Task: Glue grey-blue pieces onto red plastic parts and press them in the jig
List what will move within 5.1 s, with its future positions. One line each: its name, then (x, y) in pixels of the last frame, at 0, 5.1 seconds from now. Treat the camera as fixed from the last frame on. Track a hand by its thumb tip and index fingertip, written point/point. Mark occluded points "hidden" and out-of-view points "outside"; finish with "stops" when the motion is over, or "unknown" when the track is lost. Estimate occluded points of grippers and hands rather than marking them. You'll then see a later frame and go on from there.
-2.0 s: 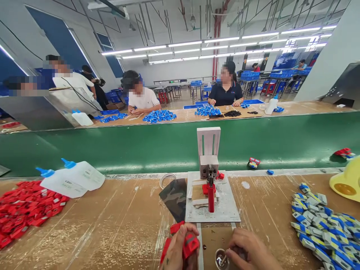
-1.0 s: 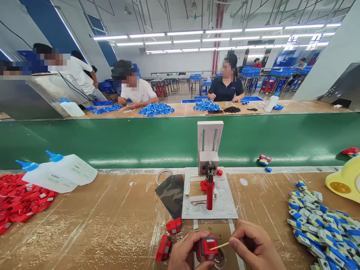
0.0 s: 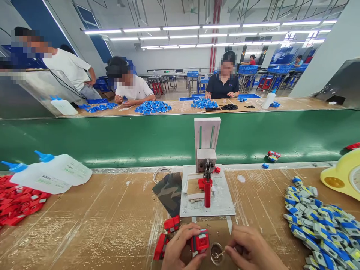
red plastic part: (200, 241) (217, 246)
right hand: (225, 244)/(231, 259) (217, 257)/(207, 226)

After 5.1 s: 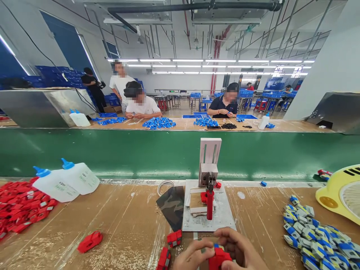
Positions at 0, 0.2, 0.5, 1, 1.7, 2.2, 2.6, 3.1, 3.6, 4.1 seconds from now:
thin wooden glue stick: hidden hidden hidden hidden hidden (219, 262) (221, 265) (228, 263) (218, 257) outside
red press lever handle: (210, 206) (210, 206) (210, 212) (225, 204) (210, 203) (210, 206) stops
red plastic part: (219, 259) (212, 247) (190, 198) (207, 195) stops
red plastic part: (164, 259) (164, 259) (164, 259) hidden hidden (163, 259) (178, 268) (199, 259) (207, 261) (202, 258)
right hand: (220, 268)/(210, 240) (217, 242)/(211, 230) (206, 220)/(208, 216) (221, 196)/(232, 214) (205, 215)/(203, 214) (234, 219)/(230, 213) (223, 259)/(219, 254) (236, 248)/(236, 263) (227, 241)/(225, 259) (224, 259)/outside

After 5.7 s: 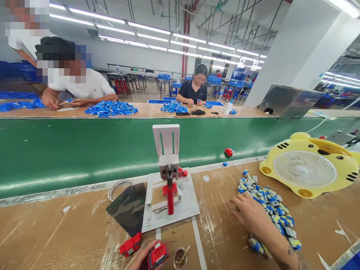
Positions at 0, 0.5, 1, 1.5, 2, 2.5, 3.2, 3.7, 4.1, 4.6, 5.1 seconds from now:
red press lever handle: (170, 200) (170, 200) (170, 200) (170, 200) (170, 200) (170, 200) (179, 190) (177, 211) (180, 210) (175, 203) (171, 199)
red plastic part: (167, 191) (167, 191) (167, 191) (167, 191) (167, 191) (167, 191) (167, 191) (167, 191) (167, 191) (167, 191) (196, 177)
red plastic part: hidden hidden (179, 263) (176, 253) (182, 249) (180, 252) (165, 190) (172, 189) (172, 189) (170, 191) (167, 191)
grey-blue plastic piece: hidden hidden hidden hidden hidden hidden hidden hidden (199, 189) (199, 189) (197, 173)
grey-blue plastic piece: hidden (227, 229) (203, 259) (185, 258) (182, 238) hidden hidden hidden hidden hidden hidden
right hand: (232, 211)/(225, 210) (226, 236)/(218, 220) outside/(199, 250) (185, 257)/(185, 256) outside/(180, 232) (175, 260)/(169, 243) (165, 192)/(187, 201) (161, 224)/(178, 220) (162, 221)/(173, 218) (165, 213)/(169, 215) (200, 202)/(196, 194)

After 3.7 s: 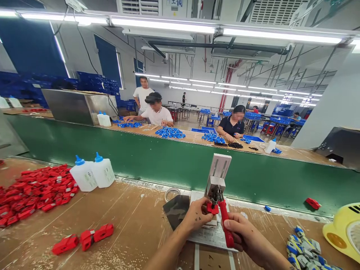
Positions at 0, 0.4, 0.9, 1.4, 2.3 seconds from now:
red press lever handle: (226, 224) (226, 226) (217, 221) (214, 217) (214, 217)
red plastic part: (215, 206) (215, 206) (215, 206) (237, 205) (244, 190)
red plastic part: hidden hidden hidden (177, 246) outside
grey-blue plastic piece: hidden (244, 215) (244, 215) (239, 202) (245, 187)
left hand: (210, 217)/(213, 209) (210, 217)/(214, 207) (210, 217)/(216, 209) (170, 257)/(178, 241) outside/(200, 264)
right hand: (222, 219)/(228, 230) (218, 222)/(221, 229) (212, 224)/(213, 229) (239, 235)/(235, 226) (238, 261)/outside

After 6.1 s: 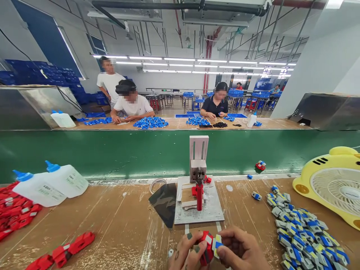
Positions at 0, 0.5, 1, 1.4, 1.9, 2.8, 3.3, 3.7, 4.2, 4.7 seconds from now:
red press lever handle: (200, 197) (200, 197) (200, 197) (199, 202) (209, 197) (198, 198) stops
red plastic part: (195, 191) (195, 191) (195, 191) (195, 191) hidden hidden (234, 189) (239, 161) stops
red plastic part: hidden (209, 246) (208, 248) (181, 195) (195, 191) stops
red plastic part: (82, 241) (82, 241) (82, 241) (82, 241) (82, 241) (82, 241) (82, 241) (106, 228) (126, 217) (169, 242)
grey-blue plastic piece: hidden hidden hidden hidden hidden (240, 210) (232, 185) (256, 159) stops
grey-blue plastic piece: (217, 245) (215, 236) hidden hidden hidden hidden hidden hidden hidden hidden
right hand: (217, 245)/(214, 243) (216, 244)/(213, 235) (206, 246)/(201, 225) (191, 208)/(199, 205) (203, 190)/(214, 201) (194, 205)/(197, 206) (237, 223)/(232, 208) (229, 238)/(224, 228) (217, 247)/(213, 248) (209, 245)/(210, 257)

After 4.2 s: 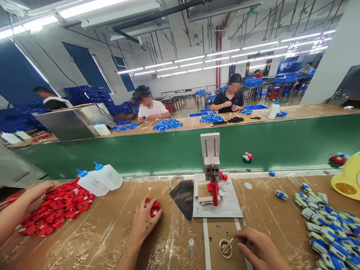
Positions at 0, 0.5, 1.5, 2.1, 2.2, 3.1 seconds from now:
red plastic part: (153, 208) (189, 232) (180, 228) stops
left hand: (157, 210)/(157, 201) (188, 238)/(189, 225) (216, 262)/(213, 241) (215, 266)/(215, 238) (213, 263)/(211, 237) (219, 266)/(217, 241)
right hand: (235, 242)/(232, 243) (228, 240)/(229, 250) (243, 232)/(245, 250) (236, 237)/(238, 255) (240, 236)/(244, 255) (233, 232)/(237, 250)

